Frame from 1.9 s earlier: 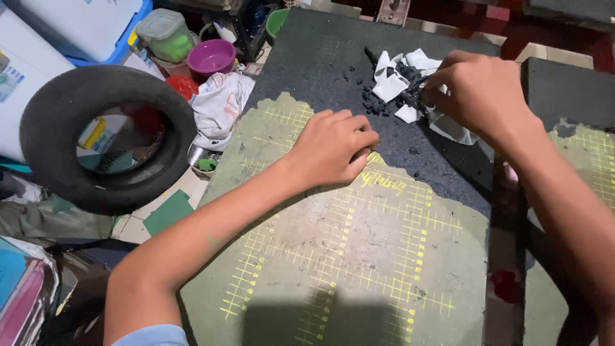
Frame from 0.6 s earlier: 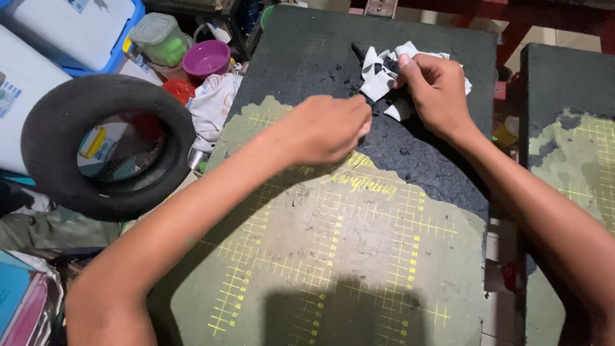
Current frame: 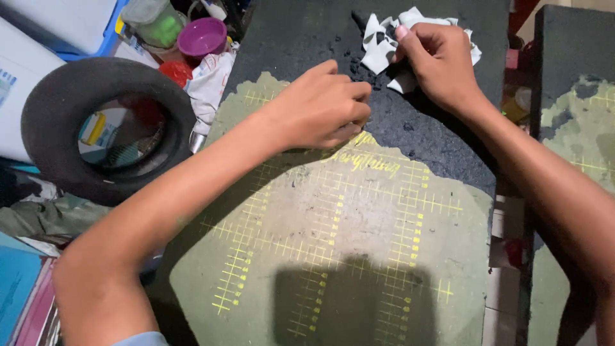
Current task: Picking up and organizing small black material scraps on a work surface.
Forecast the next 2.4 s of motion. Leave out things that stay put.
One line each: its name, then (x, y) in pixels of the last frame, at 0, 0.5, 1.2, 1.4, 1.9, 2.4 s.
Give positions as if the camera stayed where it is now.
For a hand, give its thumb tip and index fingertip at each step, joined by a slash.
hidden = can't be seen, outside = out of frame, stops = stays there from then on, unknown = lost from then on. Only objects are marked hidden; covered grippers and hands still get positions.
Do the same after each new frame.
left hand: (358, 127)/(350, 123) (367, 113)/(361, 116) (370, 127)/(362, 128) (367, 118)/(361, 118) (364, 117)/(361, 113) (366, 131)/(364, 131)

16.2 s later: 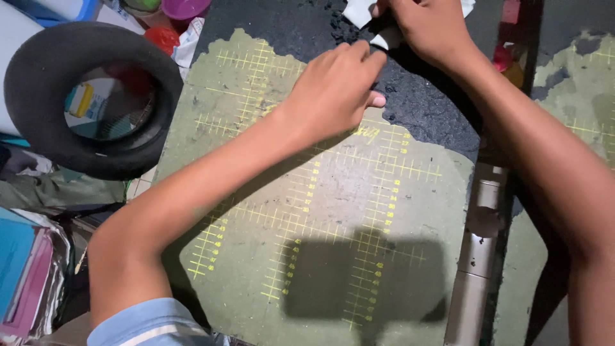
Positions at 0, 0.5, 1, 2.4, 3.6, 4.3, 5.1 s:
left hand: (381, 102)/(367, 80) (372, 95)/(368, 86) (378, 79)/(383, 73) outside/(302, 32) (315, 1)/(306, 27) (327, 2)/(315, 27) (324, 4)/(313, 22)

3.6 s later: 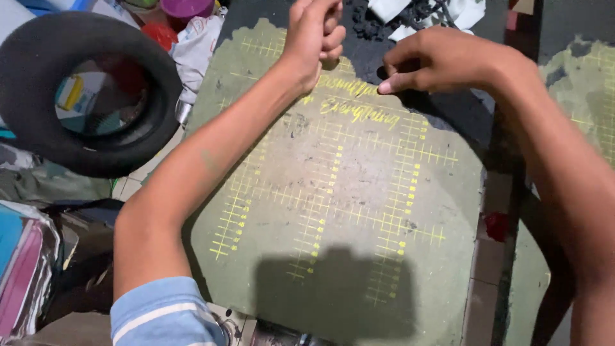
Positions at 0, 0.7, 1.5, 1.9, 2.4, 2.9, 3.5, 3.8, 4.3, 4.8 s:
small black scrap: hidden hidden hidden hidden hidden hidden hidden (370, 62) (368, 77) (369, 72)
left hand: outside/(334, 18) outside/(342, 19) outside/(340, 15) outside/(336, 21) outside/(334, 24) outside/(351, 30) outside/(337, 18) outside/(340, 22) outside/(349, 30) outside/(350, 30)
right hand: (379, 93)/(409, 91) (384, 89)/(404, 81) (381, 99)/(393, 84) (398, 79)/(394, 74) (383, 71)/(390, 69) (374, 80)/(372, 68) (386, 61)/(380, 64) (379, 74)/(370, 64) (373, 95)/(366, 71) (375, 80)/(373, 76)

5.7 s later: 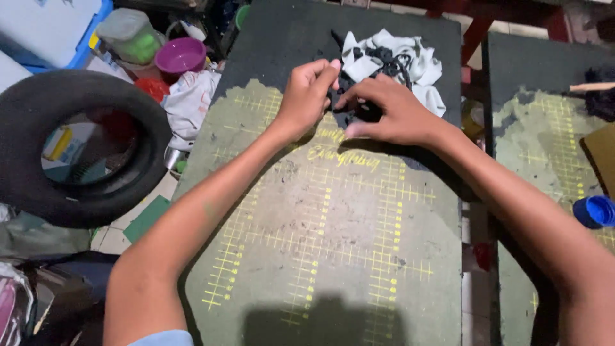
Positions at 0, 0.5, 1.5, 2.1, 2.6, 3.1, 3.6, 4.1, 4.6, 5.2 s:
right hand: (348, 124)/(337, 109) (342, 130)/(348, 124) (354, 129)/(349, 123) (349, 121)/(355, 117) (353, 130)/(347, 123) (350, 120)/(364, 119) (351, 124)/(360, 118) (354, 129)/(350, 122) (358, 117)/(364, 117) (355, 123)/(347, 111)

